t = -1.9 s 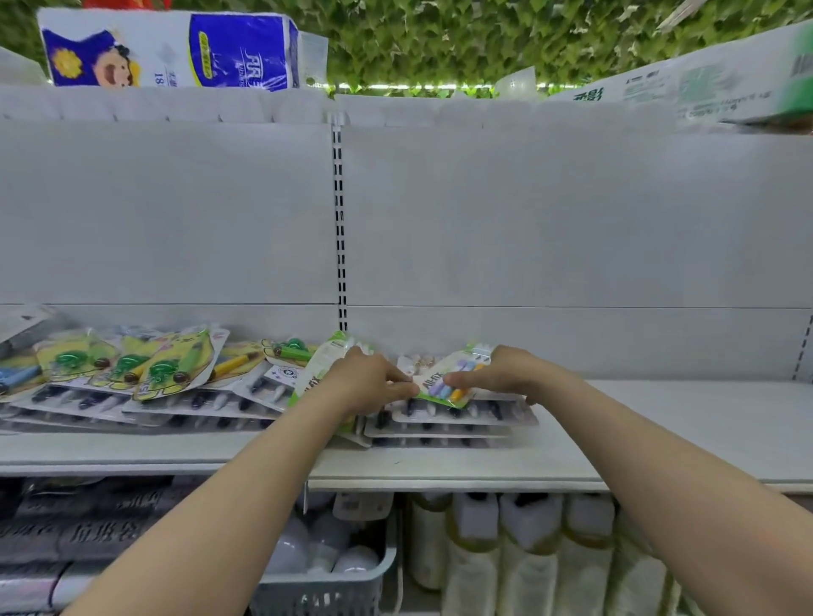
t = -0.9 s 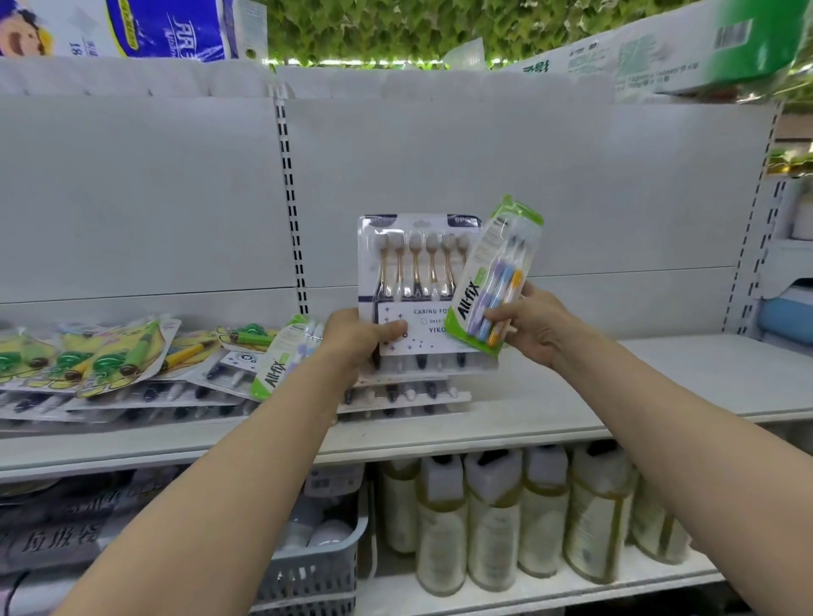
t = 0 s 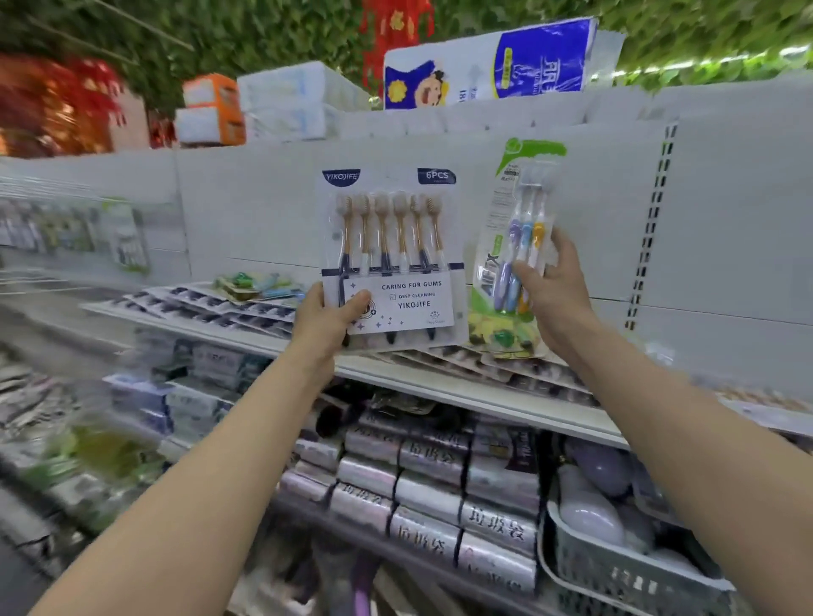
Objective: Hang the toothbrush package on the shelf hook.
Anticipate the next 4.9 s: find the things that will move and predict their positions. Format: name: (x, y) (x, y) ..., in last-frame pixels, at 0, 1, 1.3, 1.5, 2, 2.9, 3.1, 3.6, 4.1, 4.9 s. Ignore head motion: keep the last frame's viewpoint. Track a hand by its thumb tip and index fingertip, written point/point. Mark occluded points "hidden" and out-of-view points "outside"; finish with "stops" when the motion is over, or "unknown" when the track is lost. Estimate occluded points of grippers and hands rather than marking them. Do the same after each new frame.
green All-fix toothbrush three-pack: (518, 229) (177, 214) (119, 216) (82, 221) outside outside outside outside outside (65, 234)
white Yikojife toothbrush six-pack: (393, 258) (52, 246) outside outside outside outside outside outside outside (7, 256)
left hand: (370, 295)/(355, 285) (25, 274)/(24, 268) outside outside outside outside outside outside outside outside
right hand: (513, 265)/(541, 228) (178, 227)/(195, 211) (120, 229)/(135, 211) (77, 233)/(95, 217) outside/(2, 245) outside outside outside outside (54, 239)/(61, 239)

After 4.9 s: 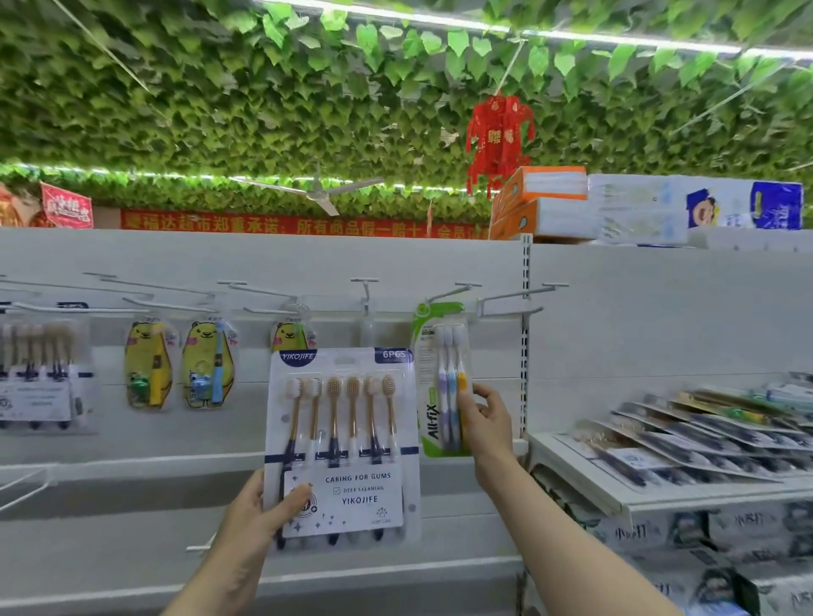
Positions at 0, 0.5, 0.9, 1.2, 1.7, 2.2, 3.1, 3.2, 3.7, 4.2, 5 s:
green All-fix toothbrush three-pack: (442, 378) (435, 370) (441, 365) (430, 364) stops
white Yikojife toothbrush six-pack: (342, 448) (352, 424) (354, 420) (340, 423) (108, 481) outside outside outside outside outside outside
left hand: (311, 490)/(304, 462) (321, 468)/(314, 444) (326, 465)/(317, 440) (308, 473)/(300, 445) (83, 552)/(83, 512) outside outside outside outside outside outside
right hand: (459, 390)/(461, 390) (446, 379)/(448, 380) (455, 385)/(464, 385) (428, 369)/(417, 377) (203, 397)/(224, 388) outside outside outside outside outside outside

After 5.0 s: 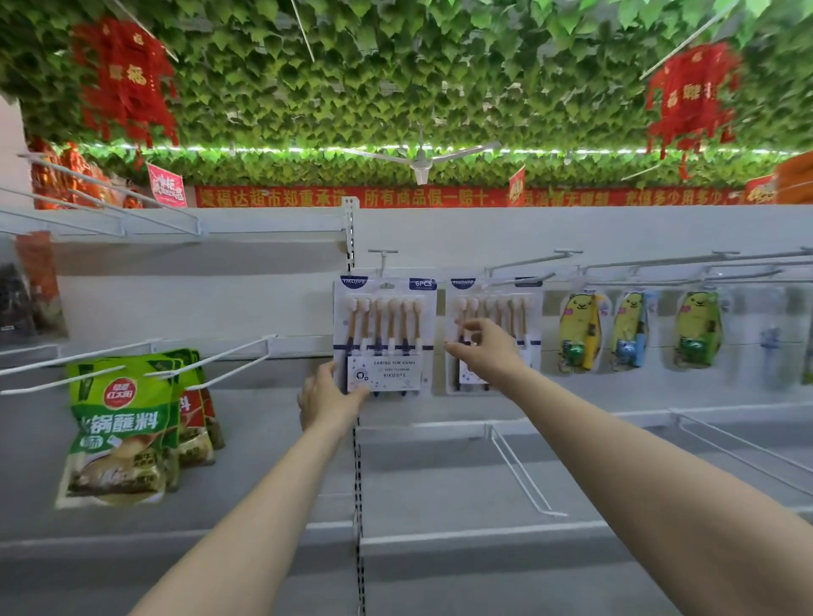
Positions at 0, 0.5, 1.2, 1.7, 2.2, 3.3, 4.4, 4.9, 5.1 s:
left hand: (368, 385)/(335, 366) (614, 502)/(584, 429) outside outside outside outside outside outside outside
right hand: (447, 343)/(465, 325) (740, 513)/(715, 426) outside outside outside outside outside outside outside

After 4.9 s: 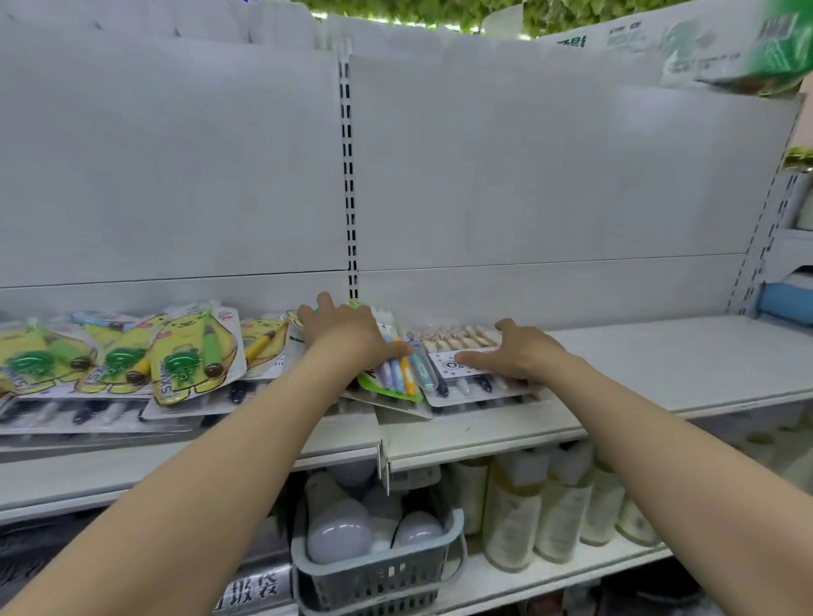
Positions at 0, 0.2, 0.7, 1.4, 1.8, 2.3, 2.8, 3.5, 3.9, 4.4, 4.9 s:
green All-fix toothbrush three-pack: (387, 362) (386, 361) (392, 355) (402, 293) (309, 270) outside hidden hidden hidden hidden hidden
white Yikojife toothbrush six-pack: (467, 363) (471, 362) (479, 328) (520, 224) (446, 173) outside hidden hidden hidden hidden hidden
left hand: (415, 348)/(360, 330) (415, 348)/(355, 321) (414, 338)/(358, 260) (412, 299)/(400, 292) (318, 264)/(314, 263) outside unknown
right hand: (457, 355)/(498, 325) (458, 352)/(509, 327) (475, 309)/(512, 302) (526, 242)/(579, 205) (464, 195)/(501, 180) outside unknown

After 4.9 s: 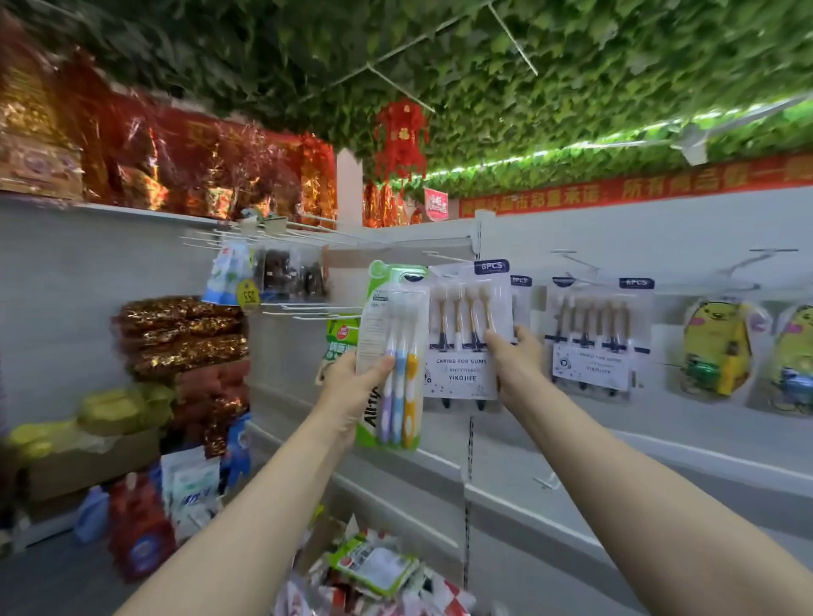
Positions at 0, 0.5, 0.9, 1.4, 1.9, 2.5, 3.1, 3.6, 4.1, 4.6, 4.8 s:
green All-fix toothbrush three-pack: (393, 356) (380, 332) (405, 333) (414, 350) (483, 402) outside hidden hidden outside outside outside
white Yikojife toothbrush six-pack: (465, 337) (454, 331) (476, 326) (478, 325) (478, 325) (478, 325) hidden hidden hidden hidden hidden
left hand: (394, 361)/(392, 353) (387, 337)/(389, 334) (412, 336)/(413, 332) (423, 355)/(426, 351) (510, 410)/(514, 404) outside unknown
right hand: (482, 332)/(489, 326) (466, 329)/(488, 330) (491, 327)/(505, 328) (494, 322)/(505, 324) (529, 360)/(545, 364) outside unknown

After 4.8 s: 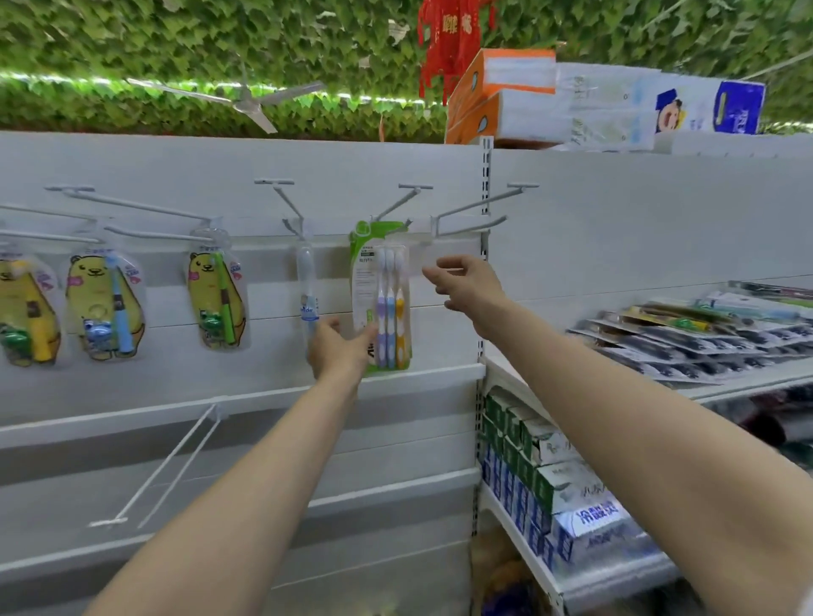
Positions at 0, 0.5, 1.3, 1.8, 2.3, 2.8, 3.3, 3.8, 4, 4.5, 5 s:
green All-fix toothbrush three-pack: (381, 297) (436, 312) hidden hidden hidden hidden hidden hidden hidden hidden hidden
yellow bear children's toothbrush pack: hidden hidden hidden hidden outside outside outside (809, 314) (812, 315) outside outside
left hand: (374, 322)/(341, 318) (598, 375)/(562, 320) outside outside outside outside outside outside outside outside outside
right hand: (423, 267)/(436, 265) (688, 345)/(671, 290) outside outside outside outside outside outside outside outside outside

